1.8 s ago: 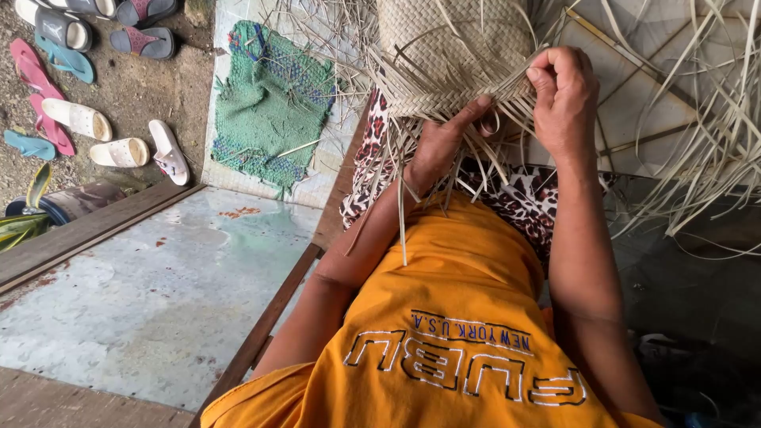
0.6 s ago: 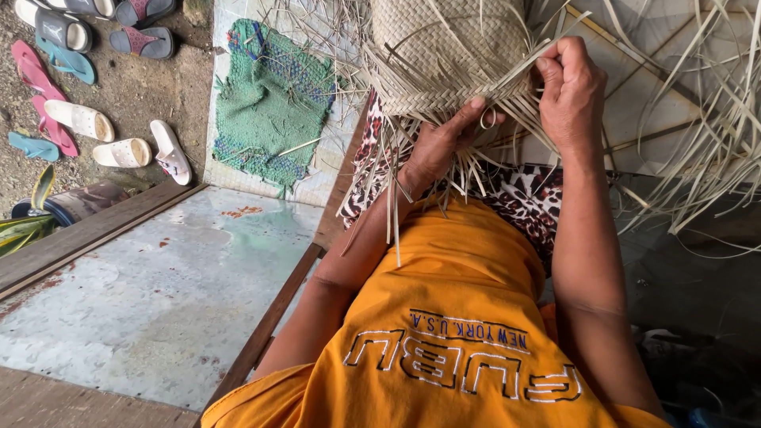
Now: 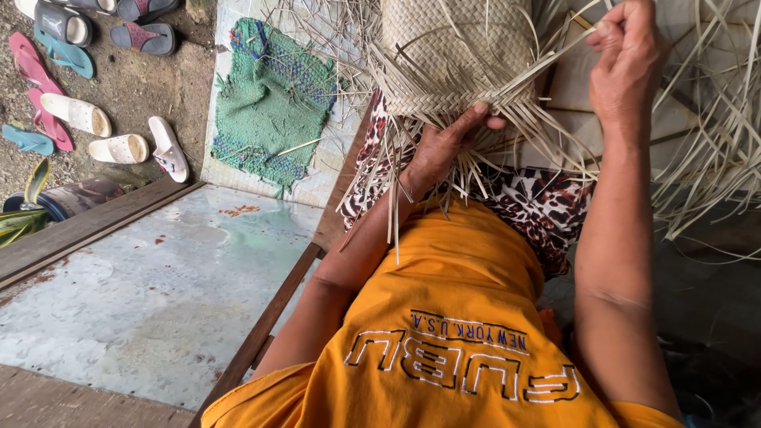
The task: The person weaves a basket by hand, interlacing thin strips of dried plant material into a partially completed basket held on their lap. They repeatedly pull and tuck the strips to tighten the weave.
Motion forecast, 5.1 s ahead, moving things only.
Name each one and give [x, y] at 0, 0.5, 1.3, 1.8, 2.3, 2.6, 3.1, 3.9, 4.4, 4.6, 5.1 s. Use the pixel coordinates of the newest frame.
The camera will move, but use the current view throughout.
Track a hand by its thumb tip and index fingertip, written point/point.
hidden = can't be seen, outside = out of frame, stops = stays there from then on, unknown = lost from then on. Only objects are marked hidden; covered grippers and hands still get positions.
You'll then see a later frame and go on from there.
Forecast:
partly woven straw basket: [458, 57] [456, 55] [458, 59] [461, 61] [457, 64] [456, 63] [457, 63] [460, 62] [463, 54] [460, 43] [463, 42]
left hand: [484, 109]/[498, 118] [474, 111]/[497, 118] [474, 107]/[489, 110] [478, 113]/[484, 112] [476, 112]/[480, 106] [478, 114]/[489, 118] [486, 110]/[488, 117] [483, 126]/[490, 126] [496, 110]/[497, 123] [492, 114]/[490, 124] [495, 119]/[493, 125]
right hand: [616, 24]/[608, 27] [605, 54]/[593, 62] [511, 100]/[519, 82] [512, 106]/[510, 110] [519, 111]/[513, 109] [508, 104]/[514, 103] [506, 104]/[511, 103] [508, 105]/[514, 107] [524, 97]/[534, 105] [592, 60]/[604, 69] [543, 90]/[551, 81]

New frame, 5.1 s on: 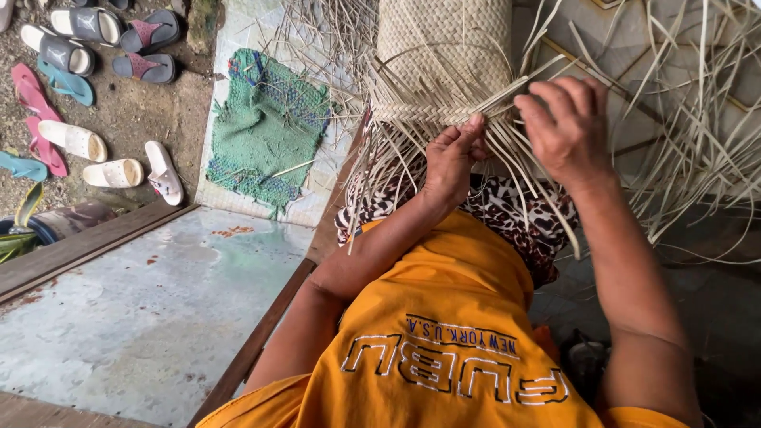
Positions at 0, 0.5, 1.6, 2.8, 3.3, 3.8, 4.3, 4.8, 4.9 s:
left hand: [476, 128]/[475, 134] [477, 116]/[473, 140] [481, 117]/[484, 130] [473, 109]/[474, 116] [470, 106]/[472, 114] [476, 104]/[478, 112] [473, 117]/[476, 126] [465, 118]/[469, 127] [466, 120]/[470, 126]
right hand: [518, 100]/[524, 92] [497, 114]/[502, 112] [506, 115]/[506, 116] [484, 125]/[480, 131] [484, 119]/[480, 124] [483, 112]/[479, 116] [503, 127]/[495, 128] [495, 125]/[483, 133] [494, 126]/[483, 134]

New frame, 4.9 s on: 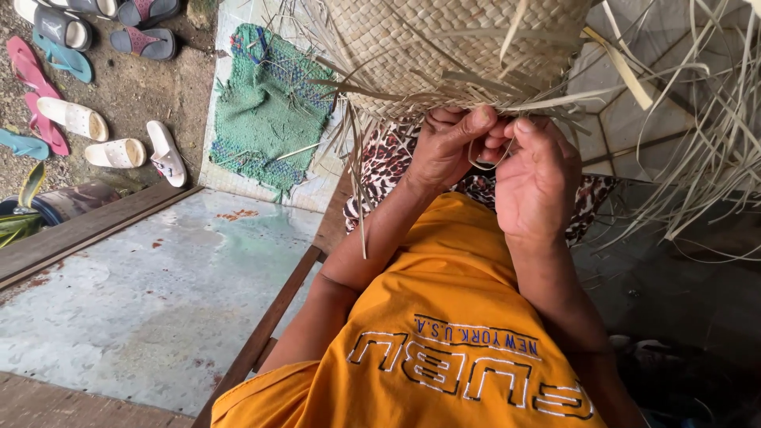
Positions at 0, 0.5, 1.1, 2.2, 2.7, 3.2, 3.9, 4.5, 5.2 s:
partly woven straw basket: [455, 48] [458, 50] [454, 52] [450, 55] [456, 56] [461, 59] [488, 61] stops
left hand: [490, 113]/[494, 120] [490, 120]/[492, 126] [484, 115]/[480, 121] [485, 115]/[472, 121] [483, 117]/[468, 122] [490, 116]/[478, 126] [498, 117]/[489, 126] stops

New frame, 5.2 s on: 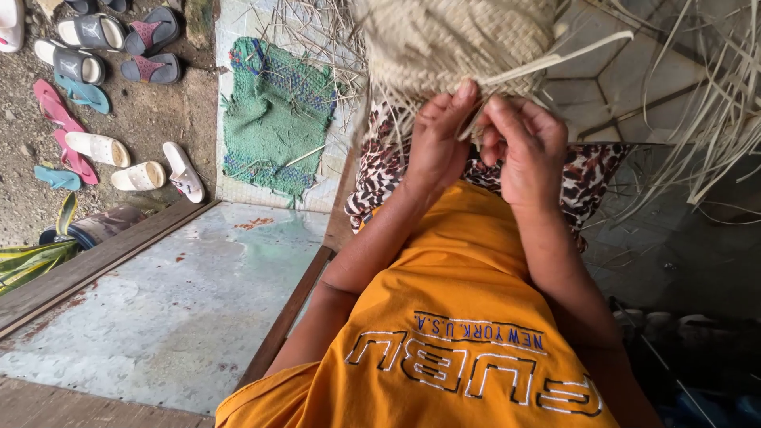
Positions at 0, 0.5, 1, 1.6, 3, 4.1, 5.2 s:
partly woven straw basket: [458, 43] [483, 40] [473, 40] [466, 42] [461, 49] stops
left hand: [476, 92]/[472, 106] [467, 87]/[468, 97] [466, 87]/[474, 91] [462, 81]/[467, 89] [457, 98]/[446, 102] [461, 103]/[456, 101] [459, 90]/[448, 86]
right hand: [494, 98]/[486, 113] [506, 97]/[509, 93] [489, 85]/[499, 87] [497, 83]/[495, 83] [478, 98]/[481, 94] [485, 90]/[483, 90] [479, 96]/[476, 93]

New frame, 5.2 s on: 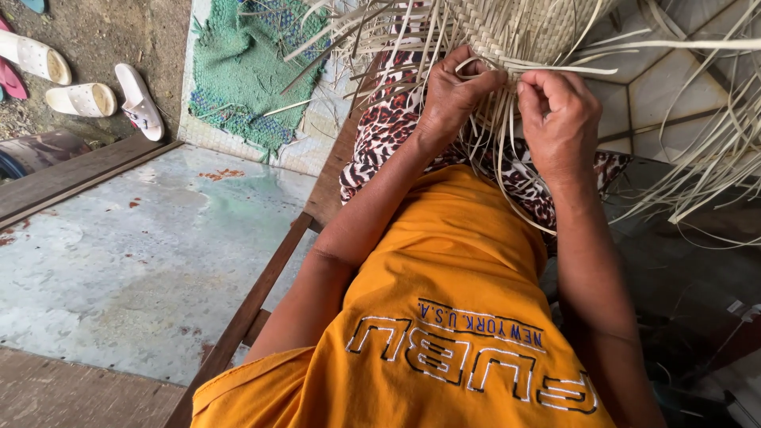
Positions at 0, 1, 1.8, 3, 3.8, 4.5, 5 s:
partly woven straw basket: [523, 29] [523, 33] [528, 37] [531, 40] [523, 36] [530, 41] [533, 43]
left hand: [505, 73]/[494, 65] [509, 82]/[497, 83] [511, 90]/[498, 89] [514, 97]/[495, 90] [510, 89]/[505, 72] [512, 93]/[511, 84] [513, 95]/[509, 92]
right hand: [526, 84]/[524, 80] [524, 84]/[527, 79] [533, 93]/[537, 92] [531, 90]/[533, 86] [532, 86]/[538, 86] [521, 85]/[528, 85] [524, 88]/[526, 86]

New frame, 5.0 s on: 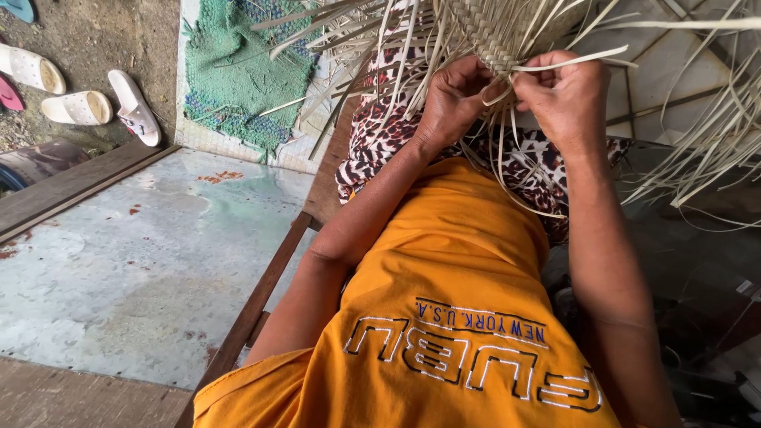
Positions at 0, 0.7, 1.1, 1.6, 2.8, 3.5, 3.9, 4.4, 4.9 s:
partly woven straw basket: [523, 29] [510, 25] [514, 26] [522, 27] [508, 23] stops
left hand: [505, 84]/[500, 82] [500, 67]/[493, 64] [499, 71]/[496, 70] [503, 80]/[481, 91] [495, 68]/[483, 69] [497, 56]/[468, 73] [500, 61]/[472, 74] [497, 66]/[473, 67] [501, 66]/[479, 71]
right hand: [517, 76]/[518, 73] [516, 73]/[514, 69] [515, 72]/[520, 66] [523, 70]/[529, 81] [511, 83]/[526, 72] [498, 91]/[519, 75] [504, 90]/[524, 76] [503, 91]/[524, 71] [518, 67]/[520, 71]

